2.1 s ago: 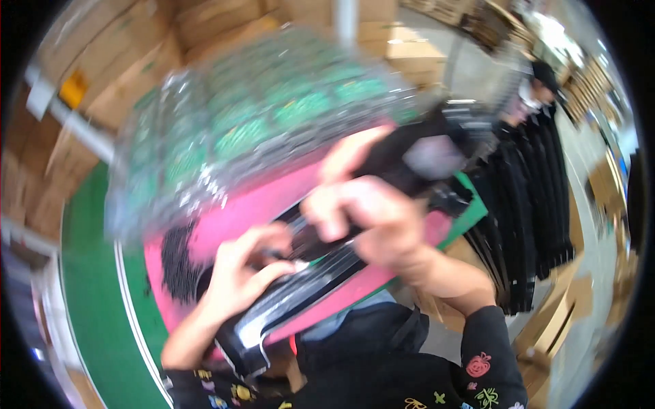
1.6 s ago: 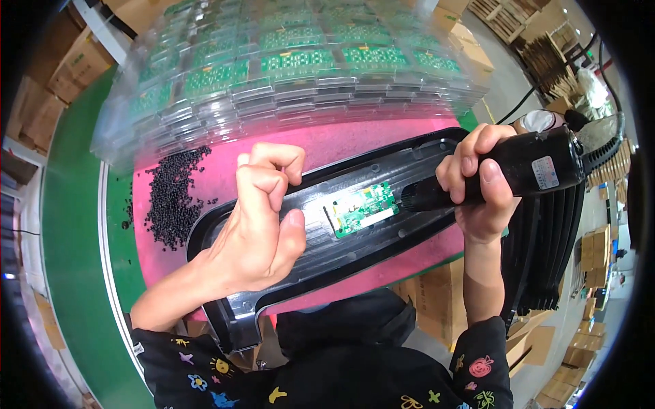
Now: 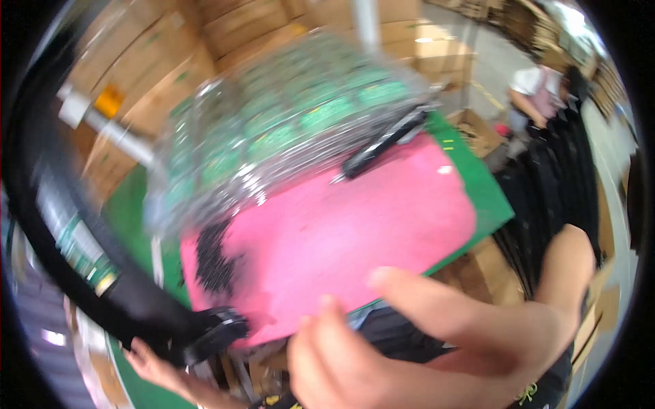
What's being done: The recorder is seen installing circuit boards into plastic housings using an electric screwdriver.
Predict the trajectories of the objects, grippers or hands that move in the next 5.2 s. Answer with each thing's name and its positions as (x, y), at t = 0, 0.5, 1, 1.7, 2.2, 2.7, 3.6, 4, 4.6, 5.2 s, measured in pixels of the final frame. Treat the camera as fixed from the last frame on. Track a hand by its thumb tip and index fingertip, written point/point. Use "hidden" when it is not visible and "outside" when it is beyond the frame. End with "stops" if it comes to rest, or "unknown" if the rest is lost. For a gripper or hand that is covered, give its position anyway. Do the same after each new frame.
black plastic housing with fitted circuit board: (77, 240) hidden hidden (150, 374) stops
black plastic housing: hidden (591, 153) (602, 145) (387, 260) (385, 267) (386, 264) (357, 268) stops
green circuit board: hidden hidden hidden (156, 128) (181, 109) (162, 123) (347, 226) (364, 243) (363, 244) (355, 245)
right hand: (375, 373)/(363, 359) (596, 156)/(607, 145) (615, 170)/(619, 168) (413, 264)/(416, 247) (194, 110)/(187, 92) (171, 121)/(173, 122) (394, 234)/(385, 191) (400, 249)/(386, 216) (403, 247)/(386, 216) (442, 129)/(430, 96)

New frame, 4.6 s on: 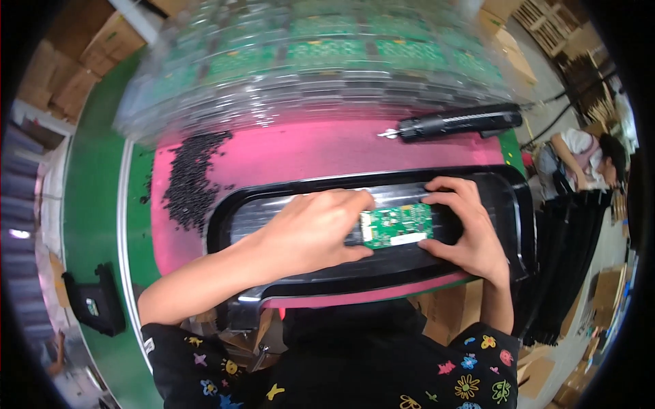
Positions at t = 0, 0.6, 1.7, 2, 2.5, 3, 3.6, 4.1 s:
black electric screwdriver: (458, 123) (458, 123) (512, 247) (510, 275) (486, 266) (534, 199) (530, 187) (525, 174)
left hand: (363, 249)/(369, 206) (201, 162)/(200, 146) (349, 197)/(360, 190) (357, 222)/(362, 208) (356, 233)/(365, 215) (340, 235)/(359, 226) (336, 233)/(361, 224) (323, 227)/(361, 221)
right hand: (430, 244)/(432, 203) (522, 142)/(529, 103) unknown

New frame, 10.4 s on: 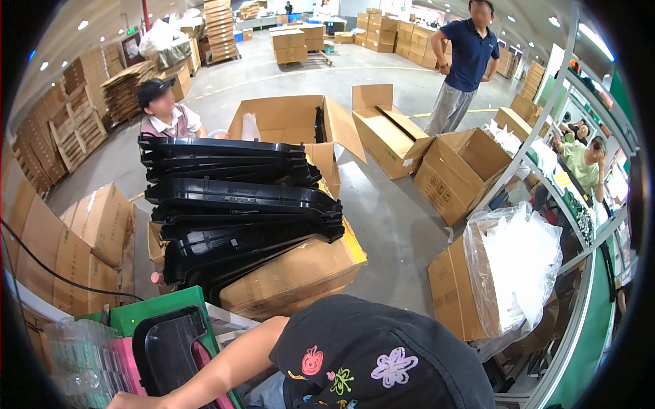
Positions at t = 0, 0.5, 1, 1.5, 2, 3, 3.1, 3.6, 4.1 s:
black electric screwdriver: hidden (98, 408) (99, 408) outside outside outside outside (105, 395) (89, 389)

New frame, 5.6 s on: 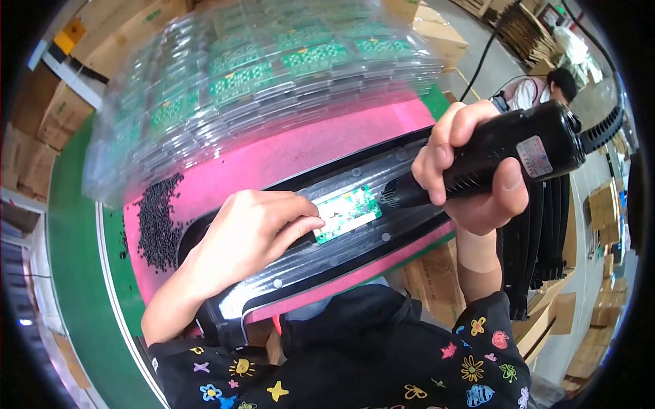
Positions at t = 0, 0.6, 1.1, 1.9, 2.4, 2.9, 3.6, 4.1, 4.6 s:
black electric screwdriver: (491, 158) (482, 164) (476, 168) (436, 189) (450, 153) (418, 143) (442, 188) (449, 199) (449, 195)
left hand: (315, 223)/(311, 213) (315, 235)/(313, 225) (313, 226)/(311, 217) (311, 205)/(311, 191) (302, 193)/(301, 184) (290, 175)/(276, 179) (307, 210)/(299, 202) (317, 227)/(312, 197) (257, 181)/(241, 150)
right hand: (519, 167)/(454, 130) (490, 174)/(431, 146) (481, 195)/(420, 147) (574, 241)/(528, 125) (501, 169)/(381, 115) (327, 173)/(319, 144) (542, 256)/(442, 139) (551, 261)/(466, 147) (371, 279)/(336, 202)

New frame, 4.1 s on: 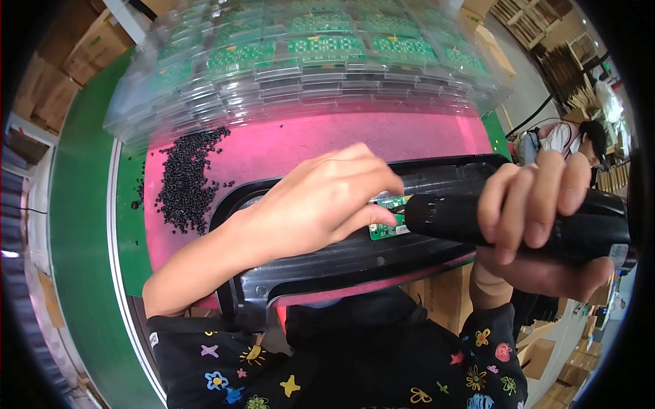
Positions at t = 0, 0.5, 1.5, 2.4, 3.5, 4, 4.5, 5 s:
black electric screwdriver: (512, 223) (512, 221) (287, 130) (448, 111) stops
left hand: (385, 220)/(387, 187) (342, 156)/(339, 117) (392, 112)/(385, 102) (301, 116)/(298, 100) (92, 308)/(96, 282) (273, 294)/(277, 298) (304, 262)/(295, 258) (307, 264)/(300, 259)
right hand: (602, 286)/(567, 190) (499, 284)/(454, 203) (318, 229)/(317, 174) (502, 115)/(492, 108) (251, 393)/(241, 388) (252, 381)/(243, 376) outside (255, 389)/(230, 381)

